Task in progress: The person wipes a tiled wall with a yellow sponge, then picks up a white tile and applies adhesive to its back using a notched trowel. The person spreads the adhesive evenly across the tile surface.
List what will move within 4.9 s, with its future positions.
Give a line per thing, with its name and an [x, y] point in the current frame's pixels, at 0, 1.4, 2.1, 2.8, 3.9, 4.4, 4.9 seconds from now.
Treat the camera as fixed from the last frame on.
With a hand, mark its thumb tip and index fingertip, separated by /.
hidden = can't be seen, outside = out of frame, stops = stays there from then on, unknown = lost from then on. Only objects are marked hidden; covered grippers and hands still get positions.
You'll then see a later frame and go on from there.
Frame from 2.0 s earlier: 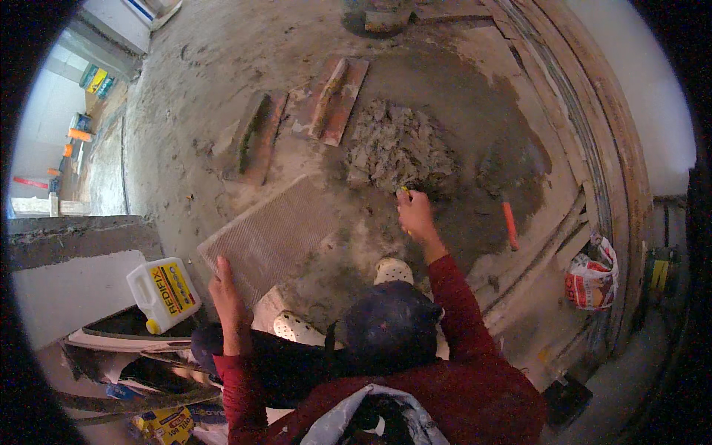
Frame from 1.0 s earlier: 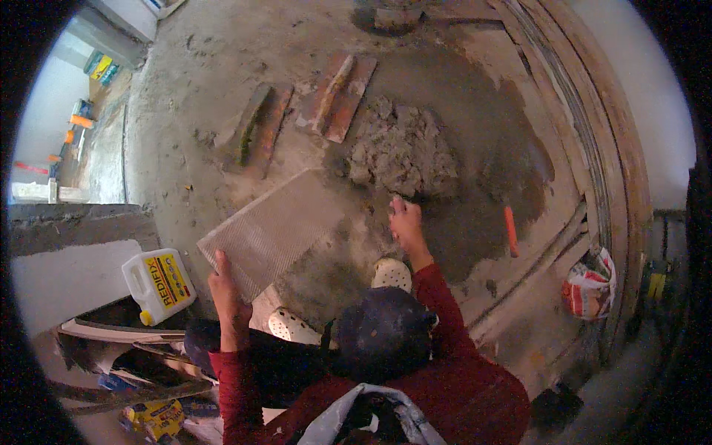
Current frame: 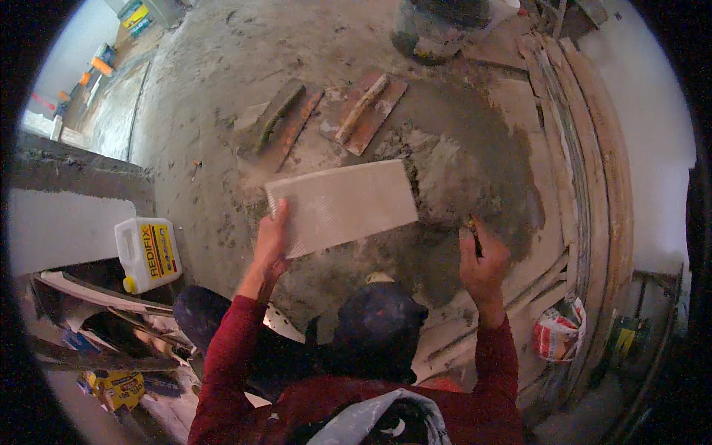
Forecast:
rectangular tile with ribbed back: [343, 207] [361, 218] [358, 264] [359, 263] [278, 230] [290, 233] [290, 235]
pointed trowel with black and yellow handle: [456, 204] [430, 242] [414, 294] [408, 287] [342, 213] [329, 240] [341, 233]
left hand: [284, 200]/[297, 209] [309, 212]/[316, 219] [326, 238]/[319, 244] [325, 237]/[319, 251] [231, 248]/[244, 248] [247, 258]/[263, 258] [249, 256]/[265, 258]
right hand: [461, 231]/[464, 228] [456, 267]/[457, 256] [427, 319]/[430, 307] [429, 303]/[430, 299] [360, 238]/[360, 236] [344, 263]/[343, 259] [360, 249]/[365, 245]

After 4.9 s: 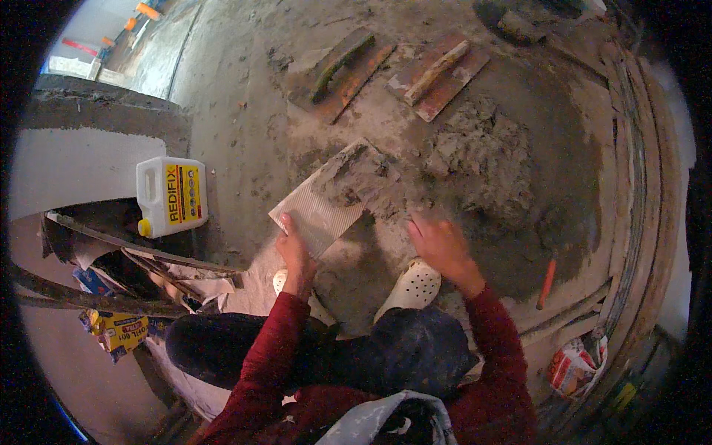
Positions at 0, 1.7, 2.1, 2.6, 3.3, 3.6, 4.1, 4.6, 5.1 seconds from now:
pointed trowel with black and yellow handle: [393, 206] [370, 209] [366, 217] [388, 173] [385, 188] [401, 191] [386, 221] [384, 249] [372, 254]
left hand: [282, 214]/[300, 218] [297, 219]/[315, 225] [297, 223]/[315, 224] [300, 221]/[319, 229] [297, 223]/[316, 234] [298, 223]/[318, 233] [296, 224]/[316, 229] [293, 224]/[316, 229] [295, 220]/[315, 214]
right hand: [412, 228]/[417, 225] [390, 211]/[402, 216] [388, 219]/[403, 218] [408, 175]/[423, 175] [414, 196]/[429, 193] [421, 195]/[428, 200] [406, 226]/[403, 240] [403, 263]/[408, 261] [397, 274]/[399, 266]

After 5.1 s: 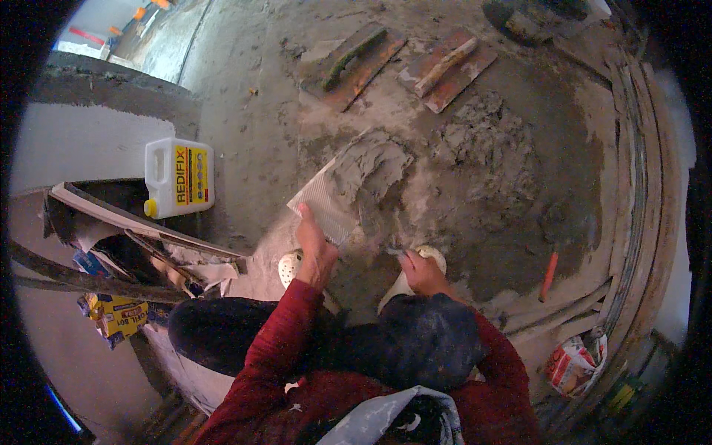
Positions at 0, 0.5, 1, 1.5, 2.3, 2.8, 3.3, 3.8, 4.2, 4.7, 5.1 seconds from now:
rectangular tile with ribbed back: [348, 182] [350, 182] [365, 168] [370, 166] [350, 180] [354, 185] stops
pointed trowel with black and yellow handle: [378, 241] [393, 237] [393, 199] [418, 230] [428, 163] [375, 243] [376, 209] [511, 212] [479, 206] [408, 230] [378, 219]
left hand: [303, 205]/[322, 200] [307, 200]/[327, 192] [323, 172]/[353, 163] [321, 175]/[350, 164] [296, 202]/[318, 194] [300, 207]/[322, 198] [306, 212]/[329, 204] [302, 212]/[321, 205] [301, 212]/[320, 205] [296, 215]/[327, 203] [294, 219]/[335, 205]
right hand: [403, 261]/[404, 254] [410, 270]/[411, 265] [384, 223]/[389, 213] [414, 272]/[418, 259] [441, 184]/[445, 185] [405, 267]/[407, 256] [394, 247]/[396, 231] [506, 241]/[516, 234] [472, 229]/[478, 230] [427, 242]/[425, 233] [394, 252]/[392, 235]

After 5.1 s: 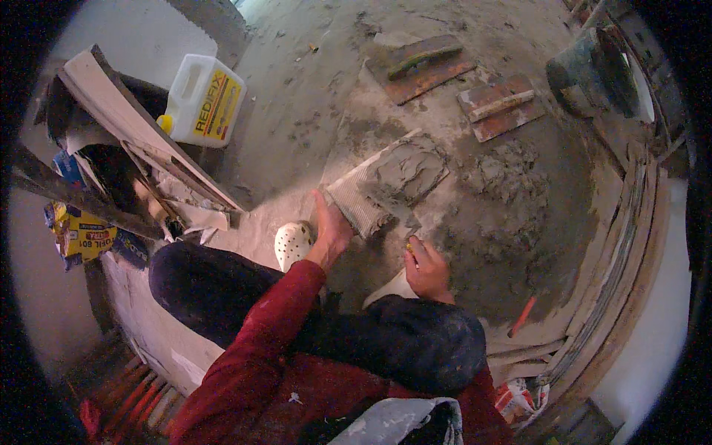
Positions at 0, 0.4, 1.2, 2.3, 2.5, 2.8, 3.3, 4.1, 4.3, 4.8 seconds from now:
pointed trowel with black and yellow handle: [402, 218] [439, 181] [399, 221] [405, 235] [402, 239] [403, 221] [393, 204] [401, 190] [392, 194] [410, 189]
right hand: [406, 254]/[410, 238] [444, 225]/[449, 215] [421, 234]/[433, 238] [425, 249]/[434, 251] [424, 254]/[433, 257] [430, 248]/[439, 241] [420, 211]/[427, 211] [422, 208]/[436, 206] [418, 204]/[429, 199] [436, 214]/[443, 204]

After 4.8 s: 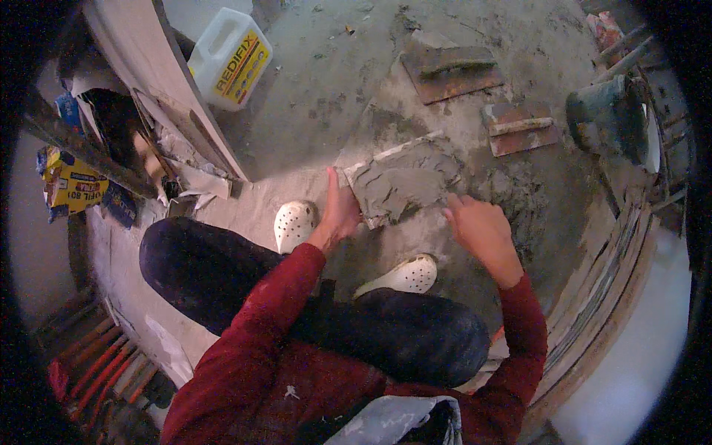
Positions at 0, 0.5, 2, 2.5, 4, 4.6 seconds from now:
rectangular tile with ribbed back: [402, 179] [401, 180] [398, 176] [399, 175] [420, 171] [397, 165]
pointed trowel with black and yellow handle: [425, 189] [431, 205] [470, 193] [456, 196] [477, 267] [478, 235]
left hand: [329, 167]/[374, 176] [329, 166]/[377, 175] [330, 165]/[375, 175] [330, 165]/[371, 175] [364, 148]/[400, 156] [336, 138]/[363, 146]
right hand: [447, 218]/[453, 210] [446, 234]/[454, 224] [478, 220]/[483, 216] [469, 219]/[472, 224] [476, 293]/[475, 286] [467, 261]/[464, 262]

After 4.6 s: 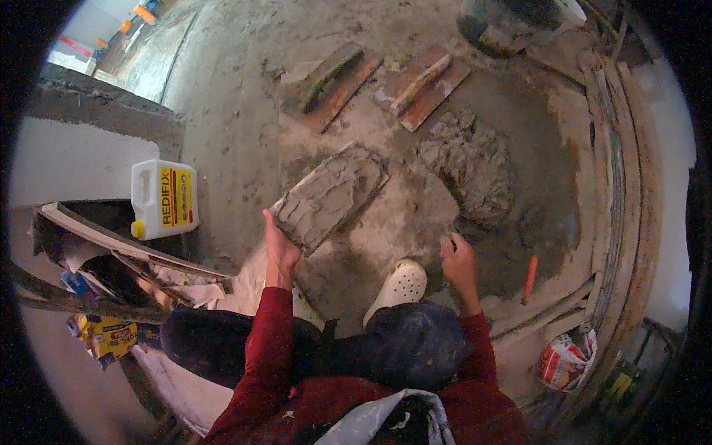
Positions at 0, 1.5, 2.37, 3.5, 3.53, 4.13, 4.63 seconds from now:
rectangular tile with ribbed back: [329, 198] [329, 183] [328, 185] [326, 189] [324, 189] [322, 192] [328, 198]
pointed trowel with black and yellow handle: [442, 209] [591, 178] [386, 182] [395, 187] [398, 192] [370, 199] [380, 208]
left hand: [265, 210]/[293, 201] [261, 194]/[280, 188] [263, 191]/[286, 184] [261, 197]/[286, 190] [261, 197]/[285, 190] [260, 199]/[285, 191] [268, 212]/[291, 202]
right hand: [444, 240]/[446, 241] [531, 211]/[535, 197] [406, 199]/[414, 205] [412, 205]/[417, 210] [416, 209]/[421, 214] [395, 204]/[395, 217] [400, 212]/[393, 223]

